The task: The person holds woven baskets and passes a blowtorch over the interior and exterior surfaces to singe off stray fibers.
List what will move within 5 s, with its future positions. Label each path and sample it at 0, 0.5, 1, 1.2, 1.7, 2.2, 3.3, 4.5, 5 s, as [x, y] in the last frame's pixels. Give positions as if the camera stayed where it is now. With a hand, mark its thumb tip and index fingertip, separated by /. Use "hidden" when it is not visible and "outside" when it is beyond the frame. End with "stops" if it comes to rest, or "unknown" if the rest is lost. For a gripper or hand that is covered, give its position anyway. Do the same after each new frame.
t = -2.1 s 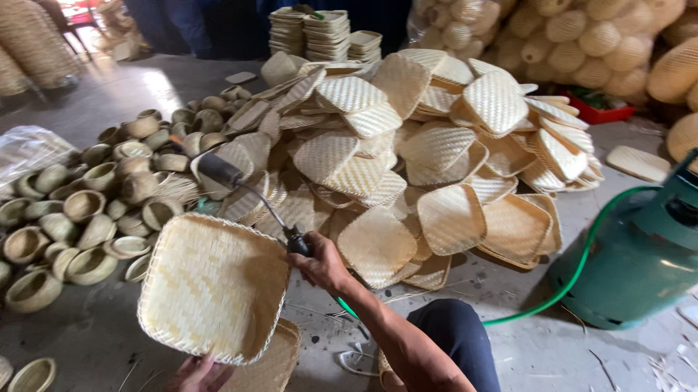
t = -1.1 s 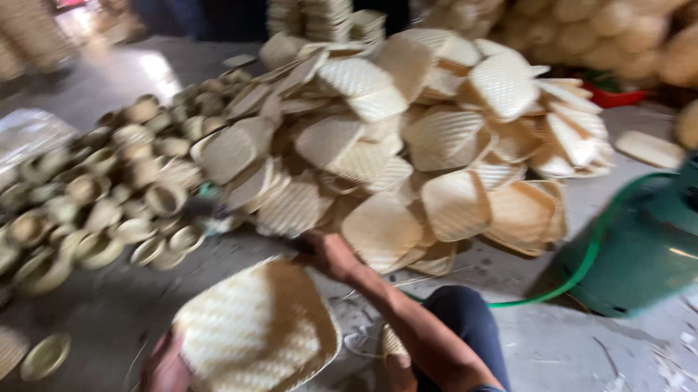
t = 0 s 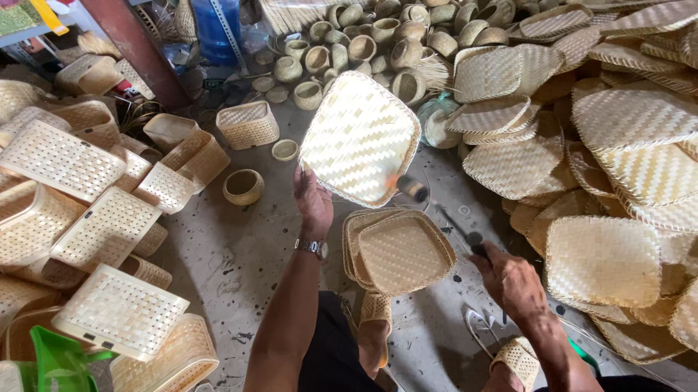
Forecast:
gas blowtorch: [449, 220] [448, 231] [485, 190] [474, 181] [485, 206] [488, 208] [477, 192] [451, 211] [451, 201]
square woven basket tray: [359, 139] [362, 142] [368, 147] [369, 150] [365, 158] [370, 170] [378, 196] [369, 211] [377, 198]
left hand: [306, 170]/[305, 160] [306, 170]/[303, 159] [309, 172]/[306, 162] [312, 171]/[311, 161] [305, 170]/[305, 158] [311, 169]/[315, 169] [342, 175]/[342, 165] [339, 187]/[353, 182] [333, 181]/[337, 173]
right hand: [475, 259]/[478, 253] [480, 262]/[475, 251] [503, 229]/[504, 218] [497, 225]/[497, 215] [508, 247]/[510, 245] [510, 244]/[511, 256] [500, 233]/[496, 234] [502, 246]/[488, 245] [483, 250]/[476, 245]

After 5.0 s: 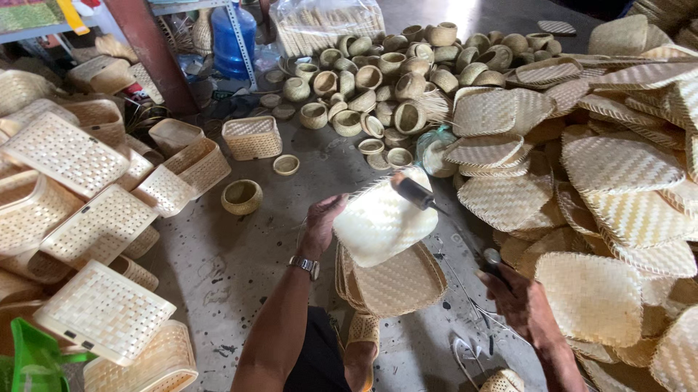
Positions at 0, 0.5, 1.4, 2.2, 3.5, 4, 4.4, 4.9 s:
gas blowtorch: [458, 229] [482, 242] [550, 189] [493, 209] [450, 251] [458, 243] [475, 244] [484, 242]
square woven basket tray: [385, 220] [384, 200] [439, 211] [414, 230] [356, 168] [357, 166] [358, 172] [365, 182]
left hand: [343, 201]/[347, 193] [328, 196]/[331, 191] [352, 201]/[363, 194] [377, 213]/[379, 215] [310, 191]/[315, 188] [306, 190]/[311, 194] [302, 187]/[311, 180] [308, 191]/[319, 185]
right hand: [487, 280]/[480, 275] [498, 289]/[496, 294] [525, 232]/[519, 236] [505, 261]/[508, 252] [475, 298]/[476, 288] [483, 292]/[482, 283] [502, 294]/[502, 282] [505, 290]/[505, 283]

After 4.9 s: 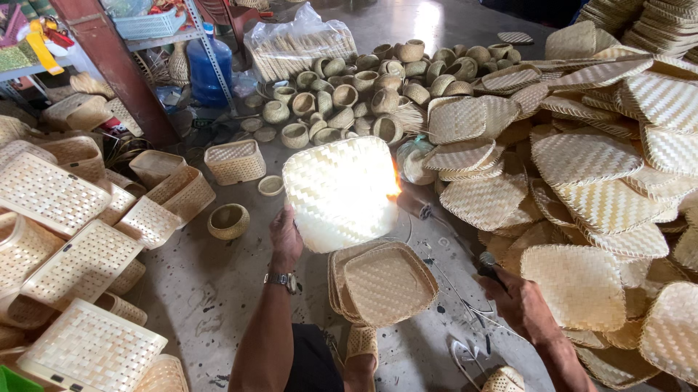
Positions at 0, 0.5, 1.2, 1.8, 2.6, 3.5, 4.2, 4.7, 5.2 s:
gas blowtorch: [458, 238] [448, 211] [462, 246] [604, 201] [669, 214] [525, 221] [438, 239] [443, 222] [455, 200]
square woven basket tray: [341, 193] [360, 206] [355, 208] [451, 326] hidden hidden hidden hidden hidden
square woven basket tray: [388, 283] [388, 283] [388, 283] [388, 283] [388, 283] [387, 272] [337, 162] [338, 160] [349, 162]
left hand: [287, 206]/[297, 200] [307, 204]/[317, 210] [305, 205]/[314, 213] [492, 232]/[490, 230] [356, 291]/[334, 289] [361, 276]/[360, 279] [323, 208]/[315, 207] [320, 210]/[311, 208] [323, 208]/[318, 204]
right hand: [482, 282]/[482, 275] [476, 260]/[471, 247] [492, 285]/[491, 279] [623, 269]/[614, 281] [665, 275]/[657, 280] [550, 254]/[558, 246] [473, 279]/[471, 263] [464, 261]/[466, 253] [474, 242]/[474, 236]

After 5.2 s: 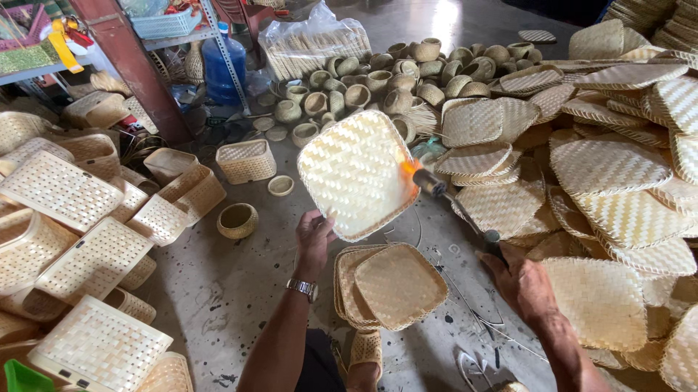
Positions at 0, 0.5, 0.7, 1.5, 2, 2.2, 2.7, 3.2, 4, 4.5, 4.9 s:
gas blowtorch: [467, 215] [447, 229] [459, 242] [477, 213] [476, 199] [443, 201] [426, 239] [464, 197] [512, 181] [491, 191] [432, 257]
square woven basket tray: [358, 174] [363, 179] [358, 179] [371, 196] [379, 206] [383, 212] [370, 197] [381, 200] [433, 247] [431, 281] [381, 204]
left hand: [331, 217]/[326, 212] [334, 218]/[330, 212] [330, 216]/[325, 211] [334, 222]/[331, 217] [339, 226]/[334, 218] [346, 227]/[339, 222] [336, 222]/[333, 217] [339, 223]/[337, 217] [361, 237]/[372, 219] [365, 238]/[371, 240] [328, 214]/[332, 215]
right hand: [486, 260]/[486, 253] [471, 266]/[472, 254] [487, 275]/[491, 263] [498, 254]/[499, 244] [498, 239]/[498, 230] [471, 243]/[466, 227] [459, 274]/[454, 261] [491, 245]/[493, 236] [494, 233]/[501, 238] [498, 245]/[503, 243] [467, 301]/[462, 289]

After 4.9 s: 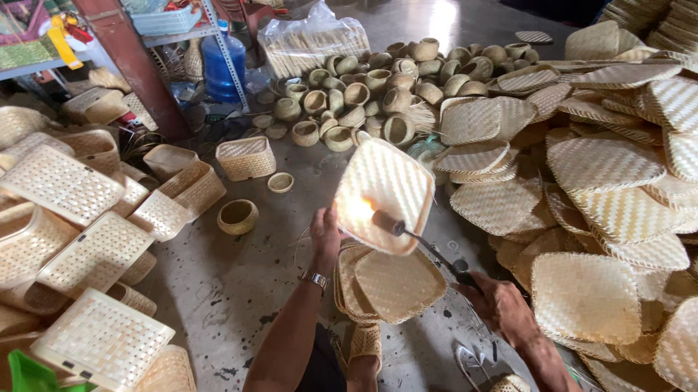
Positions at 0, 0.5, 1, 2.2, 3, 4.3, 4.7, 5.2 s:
gas blowtorch: [433, 248] [447, 252] [463, 204] [463, 207] [489, 214] [441, 223] [410, 244] [450, 217]
square woven basket tray: [384, 196] [351, 174] [361, 180] [378, 203] [391, 273] [363, 219] [362, 206] [354, 210]
left hand: [330, 208]/[334, 209] [304, 203]/[308, 202] [308, 206]/[314, 204] [321, 206]/[326, 204] [374, 262]/[369, 257] [328, 211]/[332, 206] [315, 208]/[319, 200] [315, 203]/[322, 201]
right hand: [468, 290]/[463, 279] [471, 289]/[474, 278] [487, 242]/[491, 243] [488, 251]/[487, 249] [508, 268]/[508, 274] [486, 260]/[475, 251] [462, 271]/[444, 267] [490, 262]/[473, 245]

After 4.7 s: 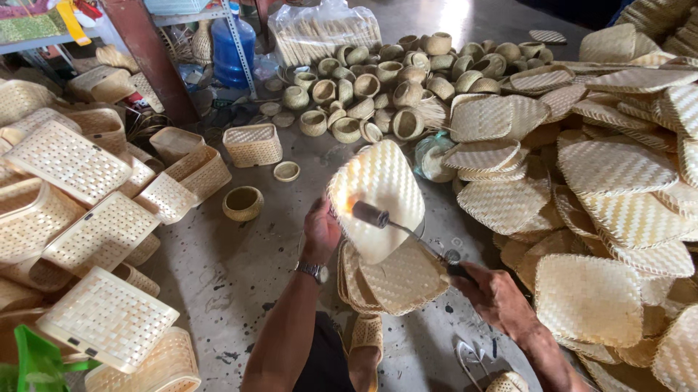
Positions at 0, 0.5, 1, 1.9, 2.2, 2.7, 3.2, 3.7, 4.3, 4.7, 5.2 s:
gas blowtorch: [422, 242] [466, 217] [497, 198] [459, 227] [426, 243] [481, 244] [490, 235] [567, 234] outside [638, 235] [580, 232]
square woven basket tray: [376, 200] [370, 204] [376, 215] [383, 200] [377, 193] [358, 189] [382, 230] [416, 329] outside stops
left hand: [325, 199]/[330, 192] [327, 195]/[333, 193] [324, 197]/[331, 194] [318, 197]/[329, 189] [316, 197]/[321, 193] [294, 199]/[303, 189] [317, 202]/[325, 199] [433, 282]/[431, 280] [506, 237]/[487, 214] [393, 258]/[379, 253] [377, 267]/[369, 271]
right hand: [474, 272]/[455, 267] [504, 264]/[487, 246] [553, 223]/[530, 224] [521, 265]/[491, 250] [490, 290]/[463, 272] [514, 282]/[507, 277] [564, 271]/[534, 264] [601, 294]/[589, 286] outside [649, 306]/[638, 303] [593, 293]/[595, 286]

